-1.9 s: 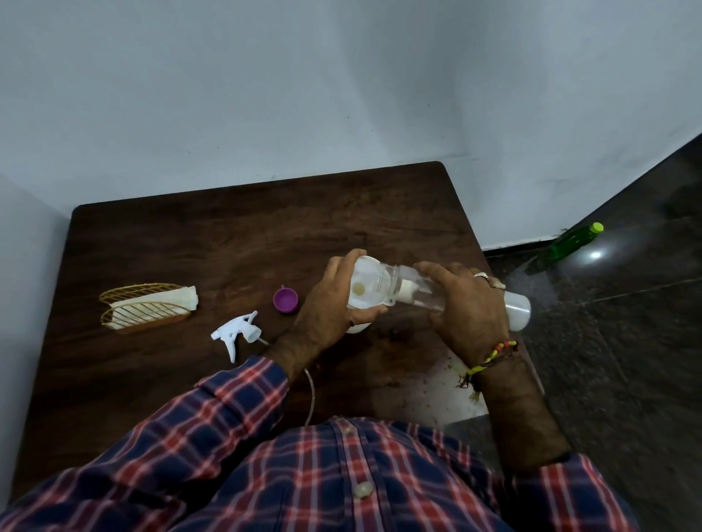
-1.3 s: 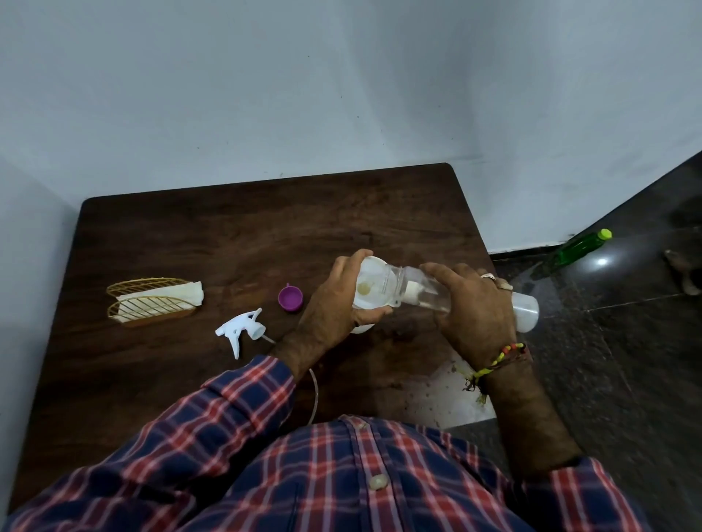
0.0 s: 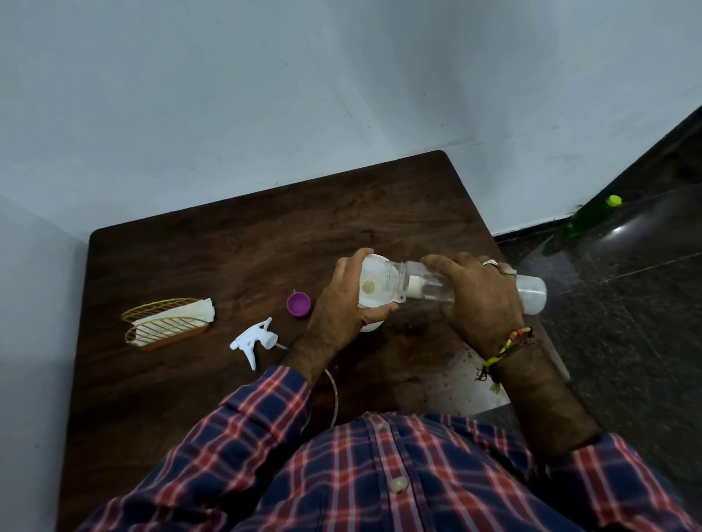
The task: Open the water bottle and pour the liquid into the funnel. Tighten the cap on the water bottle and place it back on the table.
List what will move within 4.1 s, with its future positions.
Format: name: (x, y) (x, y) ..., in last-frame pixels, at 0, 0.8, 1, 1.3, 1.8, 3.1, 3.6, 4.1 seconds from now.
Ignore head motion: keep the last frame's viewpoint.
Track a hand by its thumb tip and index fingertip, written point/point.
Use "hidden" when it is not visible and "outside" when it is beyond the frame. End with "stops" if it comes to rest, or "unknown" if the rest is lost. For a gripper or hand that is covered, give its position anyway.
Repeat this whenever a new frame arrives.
clear water bottle: (469, 287) (471, 286) (469, 286) (471, 283) (470, 284) (434, 284) (460, 275) (428, 292)
left hand: (397, 306)/(371, 251) (396, 307)/(371, 251) (395, 306)/(371, 251) (395, 307)/(370, 252) (396, 307)/(370, 251) (396, 305)/(364, 242) (395, 304)/(354, 239) (294, 334)/(289, 324)
right hand: (440, 303)/(429, 258) (439, 301)/(428, 256) (439, 300)/(428, 256) (441, 297)/(428, 256) (437, 300)/(428, 257) (420, 311)/(426, 263) (442, 275)/(453, 254) (404, 299)/(422, 272)

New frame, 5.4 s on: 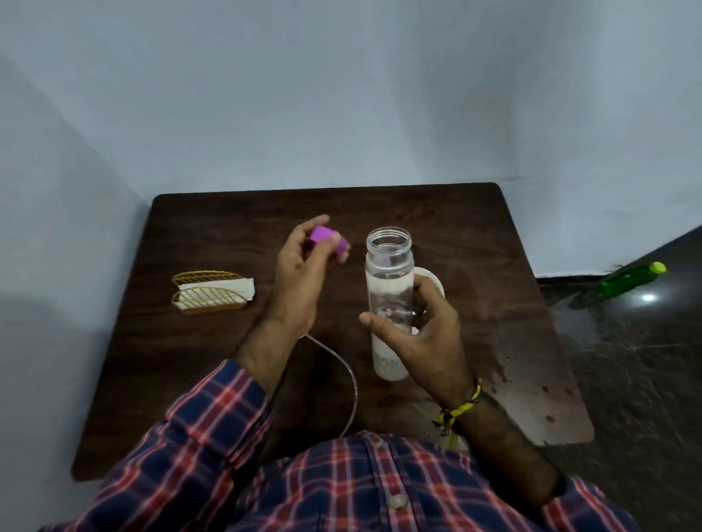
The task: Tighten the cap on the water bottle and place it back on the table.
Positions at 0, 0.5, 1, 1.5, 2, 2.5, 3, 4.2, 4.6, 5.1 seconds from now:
clear water bottle: (391, 304) (343, 296) (330, 313) (329, 310) (329, 303) (327, 311) (332, 321) (311, 282) (259, 230) (235, 191)
purple bottle cap: (328, 238) (289, 245) (264, 231) (270, 203) (274, 209) (276, 219) (287, 227) (265, 193) (239, 174) (218, 157)
left hand: (336, 236)/(326, 219) (307, 250)/(284, 236) (274, 245)/(265, 222) (271, 215)/(276, 196) (280, 220)/(278, 203) (279, 229)/(280, 214) (291, 238)/(292, 223) (276, 231)/(288, 220) (263, 205)/(237, 183) (240, 175)/(215, 164)
right hand: (365, 313)/(389, 283) (311, 317)/(343, 276) (310, 296)/(301, 286) (311, 279)/(295, 276) (299, 286)/(307, 259) (295, 305)/(316, 279) (320, 292)/(309, 287) (277, 260)/(281, 248) (282, 256)/(307, 227) (303, 244)/(312, 218)

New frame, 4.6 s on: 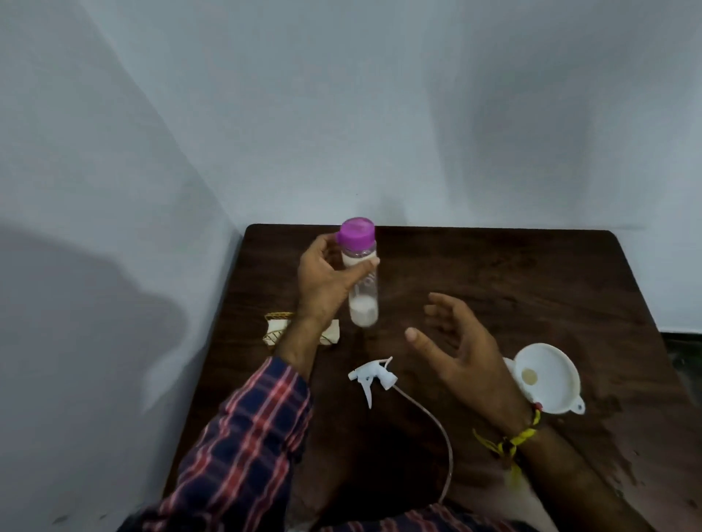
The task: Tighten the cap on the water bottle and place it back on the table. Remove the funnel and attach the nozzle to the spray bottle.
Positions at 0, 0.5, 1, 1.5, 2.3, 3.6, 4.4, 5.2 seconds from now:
clear water bottle: (361, 283) (329, 233) stops
purple bottle cap: (356, 233) (321, 202) stops
white plastic funnel: (545, 378) (545, 378) (545, 378) (544, 375) (556, 367) (427, 276) (386, 238) (388, 241)
translucent white spray bottle: (509, 370) (509, 370) (509, 370) (509, 370) (521, 401) (492, 384) stops
left hand: (376, 265)/(349, 237) (339, 220)/(315, 207) (338, 226)/(307, 207) (435, 319)/(412, 292) (515, 400)/(498, 362) (386, 337)/(366, 302) (389, 352)/(377, 309) (360, 346)/(364, 325)
right hand: (410, 335)/(427, 295) (418, 311)/(426, 282) (462, 296)/(464, 287) (550, 344)/(549, 331) (585, 358)/(584, 353) (447, 274)/(452, 270) (398, 264)/(398, 261) (397, 350)/(404, 344)

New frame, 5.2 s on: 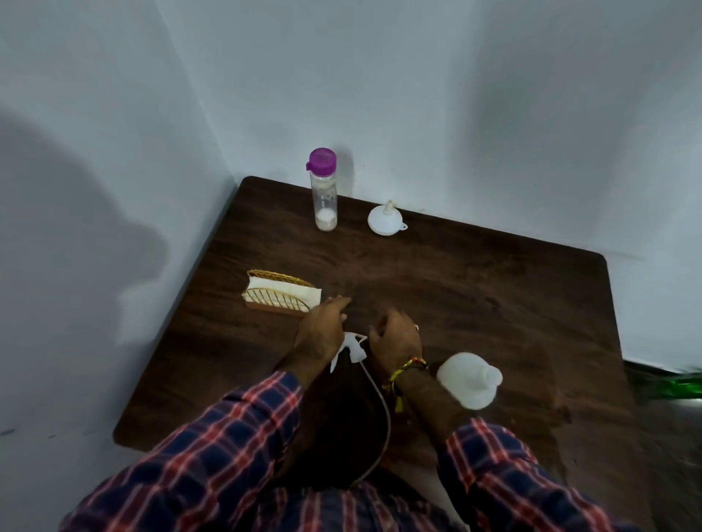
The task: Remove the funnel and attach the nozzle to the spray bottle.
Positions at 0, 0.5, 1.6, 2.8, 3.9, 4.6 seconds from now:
white trigger spray nozzle with tube: (350, 344) (348, 330) outside outside outside (520, 362)
left hand: (338, 317)/(346, 297) (308, 379)/(307, 349) (504, 396)/(491, 365) (474, 354)/(494, 348) (499, 380)/(499, 349) (489, 381)/(488, 354)
right hand: (373, 327)/(382, 323) (358, 339)/(371, 319) (684, 341)/outside (668, 340)/outside (689, 374)/(696, 336) (515, 370)/(529, 350)

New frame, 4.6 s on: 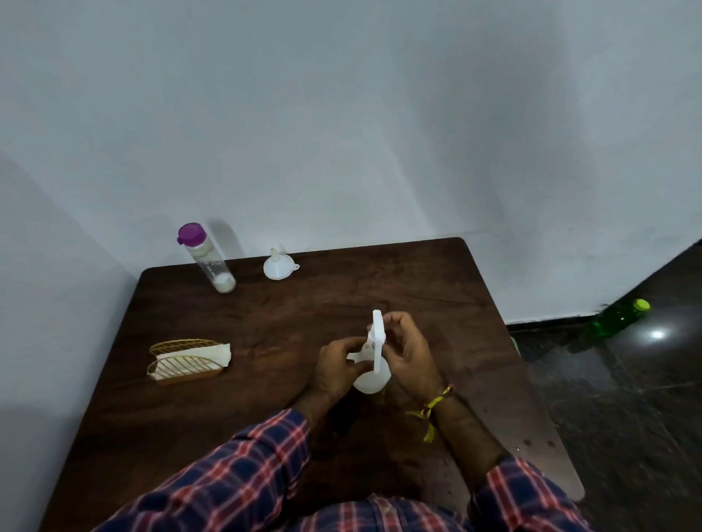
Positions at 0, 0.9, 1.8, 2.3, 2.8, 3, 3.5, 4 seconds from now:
white trigger spray nozzle with tube: (377, 333) (368, 345) (364, 345) (360, 346) (364, 342) (378, 328) (383, 301) (407, 301)
translucent white spray bottle: (372, 373) (368, 375) (371, 371) (370, 377) (372, 371) (382, 368) (388, 359) (393, 367)
left hand: (376, 363)/(371, 342) (367, 363)/(364, 345) (370, 363)/(365, 347) (368, 371)/(359, 349) (387, 386)/(371, 345) (394, 393)/(373, 344) (400, 380)/(393, 329) (404, 390)/(399, 333)
right hand: (377, 342)/(381, 322) (375, 357)/(367, 339) (371, 351)/(365, 335) (365, 353)/(370, 339) (366, 349)/(364, 342) (381, 337)/(376, 329) (375, 317)/(379, 297) (401, 314)/(384, 299)

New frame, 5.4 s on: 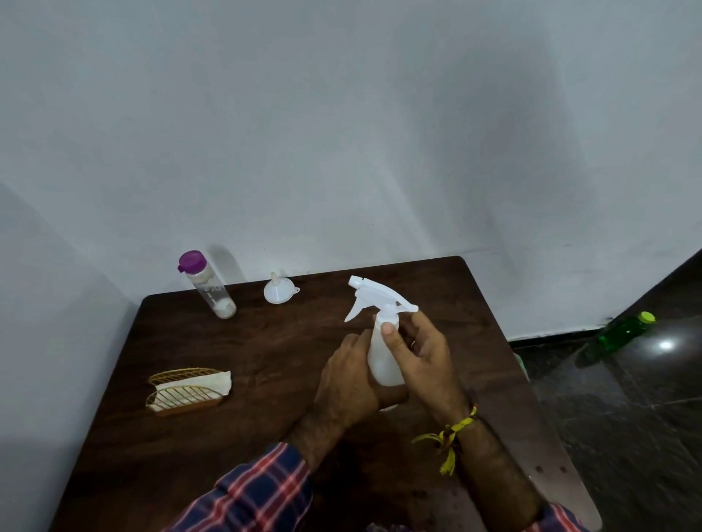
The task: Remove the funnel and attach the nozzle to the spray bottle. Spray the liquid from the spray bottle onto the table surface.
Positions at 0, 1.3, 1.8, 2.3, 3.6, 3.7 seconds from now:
white trigger spray nozzle with tube: (380, 297) (378, 348) (354, 371) (331, 412) (404, 394) (399, 403)
translucent white spray bottle: (387, 364) (380, 419) (387, 462) (379, 501) (440, 505) (444, 509)
left hand: (414, 386)/(382, 331) (401, 433)/(378, 378) (312, 440)/(290, 410) (279, 480)/(268, 436) (313, 457)/(306, 445) (313, 457)/(306, 444)
right hand: (379, 329)/(386, 308) (352, 357)/(356, 333) (332, 377)/(331, 361) (303, 424)/(323, 420) (380, 399)/(386, 385) (375, 412)/(380, 393)

